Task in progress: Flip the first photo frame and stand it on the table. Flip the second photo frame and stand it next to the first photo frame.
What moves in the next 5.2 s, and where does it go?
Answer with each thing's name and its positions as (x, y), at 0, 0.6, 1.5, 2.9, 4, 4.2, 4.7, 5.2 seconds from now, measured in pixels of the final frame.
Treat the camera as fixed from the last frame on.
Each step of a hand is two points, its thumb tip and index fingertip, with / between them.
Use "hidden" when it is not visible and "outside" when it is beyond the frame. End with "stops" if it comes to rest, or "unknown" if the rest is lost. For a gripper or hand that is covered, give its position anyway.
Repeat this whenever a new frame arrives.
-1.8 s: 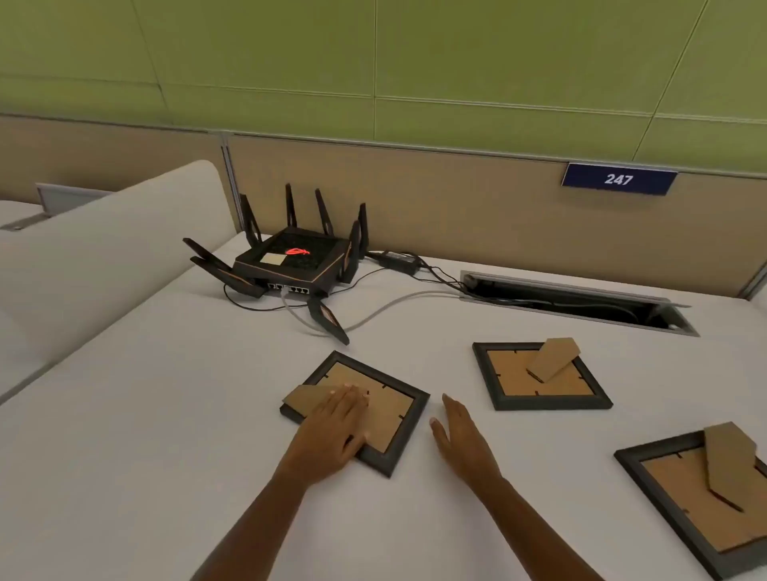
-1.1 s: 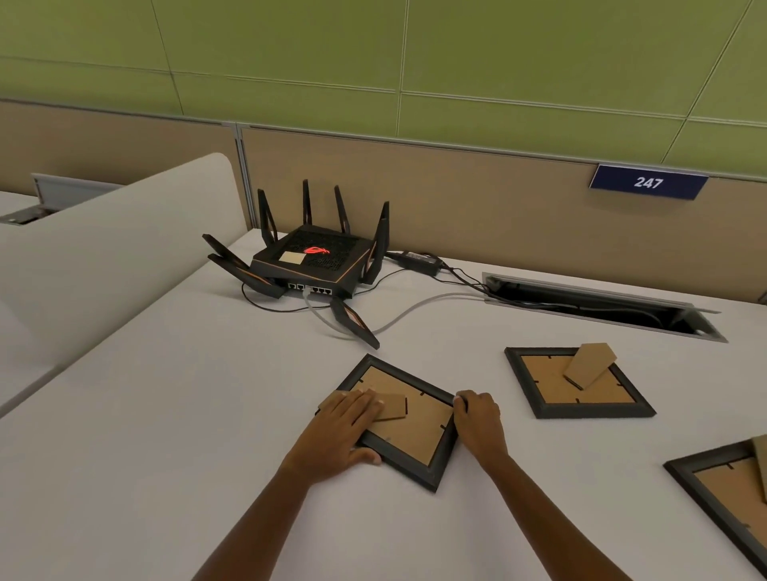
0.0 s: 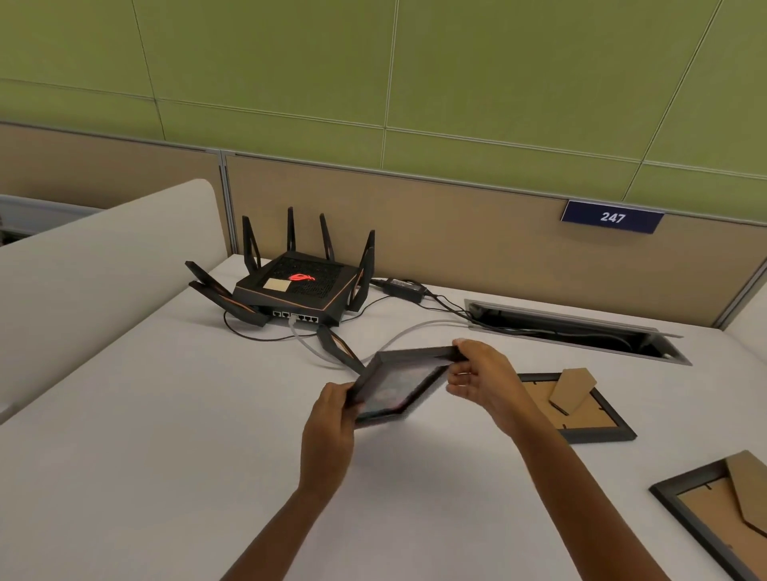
dark wooden photo frame with donut picture: (399, 383) (414, 376) (444, 373) (424, 401) stops
left hand: (355, 400)/(360, 390) (363, 370)/(374, 362) (359, 359)/(390, 373) (361, 336)/(365, 341) (562, 416)/(525, 400) (552, 411)/(521, 408) (532, 411)/(522, 418) (541, 407)/(531, 407)
right hand: (456, 340)/(446, 345) (466, 368)/(454, 380) (486, 387)/(466, 387) (467, 423)/(456, 417) (619, 435)/(627, 416) (608, 434)/(614, 412) (614, 444)/(609, 415) (610, 444)/(611, 412)

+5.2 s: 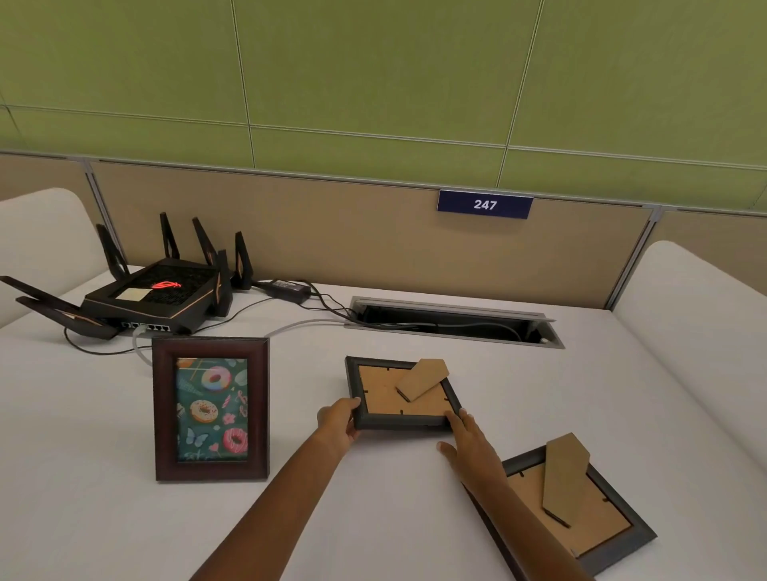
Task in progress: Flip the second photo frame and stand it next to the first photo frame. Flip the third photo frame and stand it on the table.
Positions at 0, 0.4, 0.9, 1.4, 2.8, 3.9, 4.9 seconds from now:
dark wooden photo frame with flower picture: (404, 393) (414, 383) (430, 376) (406, 378) (365, 402) (361, 408) (361, 408)
dark wooden photo frame with birthday picture: (566, 509) (566, 509) (566, 509) (566, 509) (566, 509) (566, 509) (538, 509)
left hand: (362, 405)/(359, 405) (404, 389)/(404, 388) (382, 347)/(387, 350) (350, 374)/(357, 373) (314, 405)/(322, 402) (450, 472)/(450, 443) (503, 473)/(480, 468)
right hand: (439, 437)/(449, 404) (443, 429)/(446, 404) (461, 404)/(463, 397) (418, 400)/(427, 377) (382, 417)/(381, 398) (473, 453)/(480, 426) (587, 535)/(572, 478)

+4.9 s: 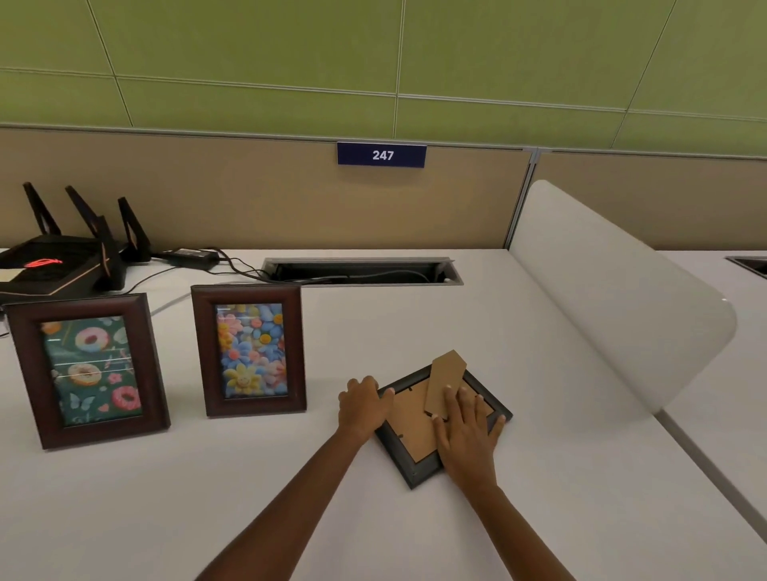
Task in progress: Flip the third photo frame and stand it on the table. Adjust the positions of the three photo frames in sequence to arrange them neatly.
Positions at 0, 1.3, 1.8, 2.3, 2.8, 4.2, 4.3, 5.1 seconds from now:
dark wooden photo frame with birthday picture: (434, 418) (445, 358) (431, 355) (417, 355) (411, 350) (428, 351) stops
left hand: (390, 388)/(375, 389) (399, 342)/(410, 355) (357, 320)/(386, 357) (337, 311)/(368, 325) (337, 315)/(366, 327) (164, 292)/(145, 256) (127, 298)/(104, 265) (19, 359)/(86, 366)
right hand: (443, 418)/(450, 383) (483, 365)/(483, 352) (465, 349)/(465, 336) (446, 341)/(446, 328) (436, 332)/(434, 324) (187, 325)/(197, 282) (152, 338)/(168, 291) (122, 399)/(131, 377)

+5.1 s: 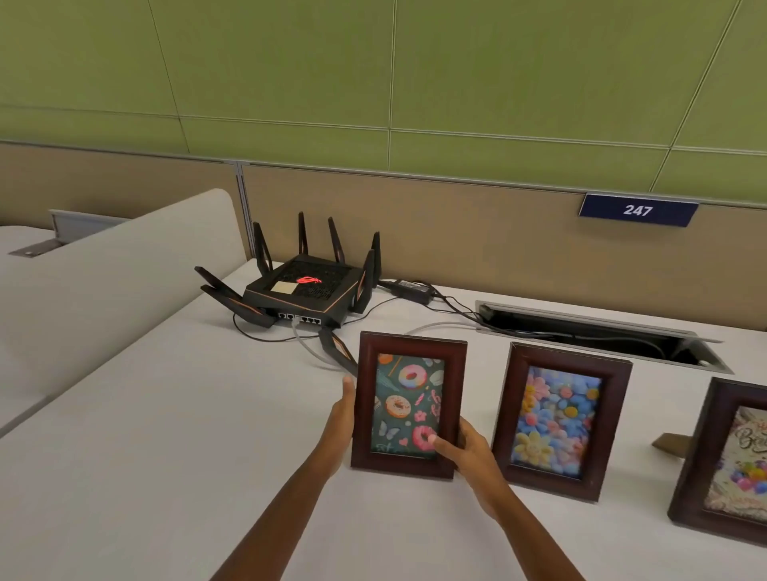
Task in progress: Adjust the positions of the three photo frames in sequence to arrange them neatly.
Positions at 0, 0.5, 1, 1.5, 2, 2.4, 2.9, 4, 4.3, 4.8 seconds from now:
dark wooden photo frame with donut picture: (409, 405) (407, 407) (354, 357) (256, 329) (223, 323) (216, 325) stops
left hand: (350, 379)/(383, 393) (354, 362)/(387, 377) (295, 327)/(331, 339) (214, 370)/(215, 358) (178, 362)/(174, 351) (173, 363)/(168, 354) (181, 377)/(162, 363) (369, 380)/(364, 369) (458, 383)/(450, 368) (503, 401)/(502, 401)
right hand: (426, 439)/(427, 416) (420, 427)/(418, 410) (364, 376)/(364, 357) (264, 342)/(266, 324) (231, 336)/(231, 316) (227, 336)/(226, 317) (248, 368)/(273, 340) (430, 355)/(417, 334) (576, 360)/(567, 329) (606, 424)/(609, 403)

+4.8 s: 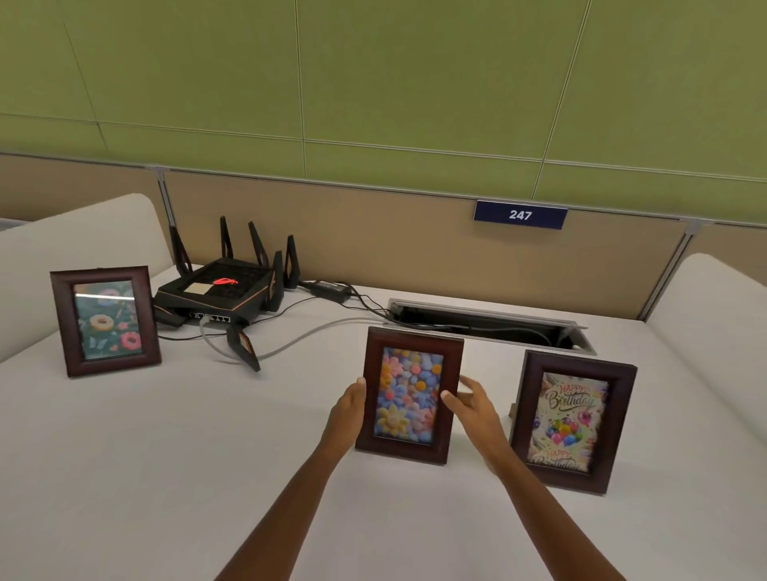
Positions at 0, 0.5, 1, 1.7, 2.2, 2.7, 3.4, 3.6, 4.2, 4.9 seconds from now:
dark wooden photo frame with flower picture: (409, 395) (408, 396) (403, 362) (396, 323) stops
dark wooden photo frame with birthday picture: (568, 422) (568, 422) (568, 422) (568, 422) (568, 422) (568, 422) (568, 422) (568, 422) (556, 422) (552, 419)
left hand: (362, 379)/(372, 382) (365, 407)/(368, 409) (363, 368)/(363, 367) (362, 329)/(363, 334) (369, 346)/(361, 339) (373, 377)/(356, 377) (404, 400)/(389, 381) (458, 392)/(442, 373) (514, 404)/(507, 397) (535, 445)/(515, 433)
right hand: (444, 394)/(456, 378) (421, 419)/(417, 403) (412, 382)/(414, 367) (405, 339)/(404, 328) (404, 343)/(409, 336) (419, 379)/(427, 368) (423, 421)/(430, 391) (483, 357)/(483, 331) (635, 368)/(626, 360) (575, 433)/(571, 418)

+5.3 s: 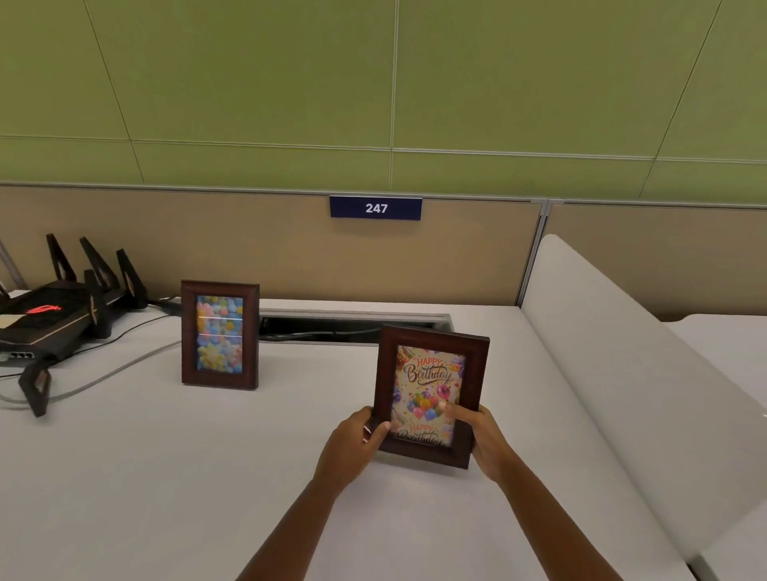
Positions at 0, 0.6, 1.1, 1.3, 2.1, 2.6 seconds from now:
dark wooden photo frame with birthday picture: (428, 397) (479, 349) stops
left hand: (389, 422)/(381, 415) (441, 372)/(435, 366) (444, 370)/(437, 366) (444, 371)/(436, 365) (427, 430)/(421, 418) (374, 454)/(372, 483)
right hand: (437, 408)/(435, 394) (491, 356)/(486, 348) (492, 357)/(489, 348) (493, 359)/(491, 350) (516, 406)/(537, 391) (474, 472)/(484, 441)

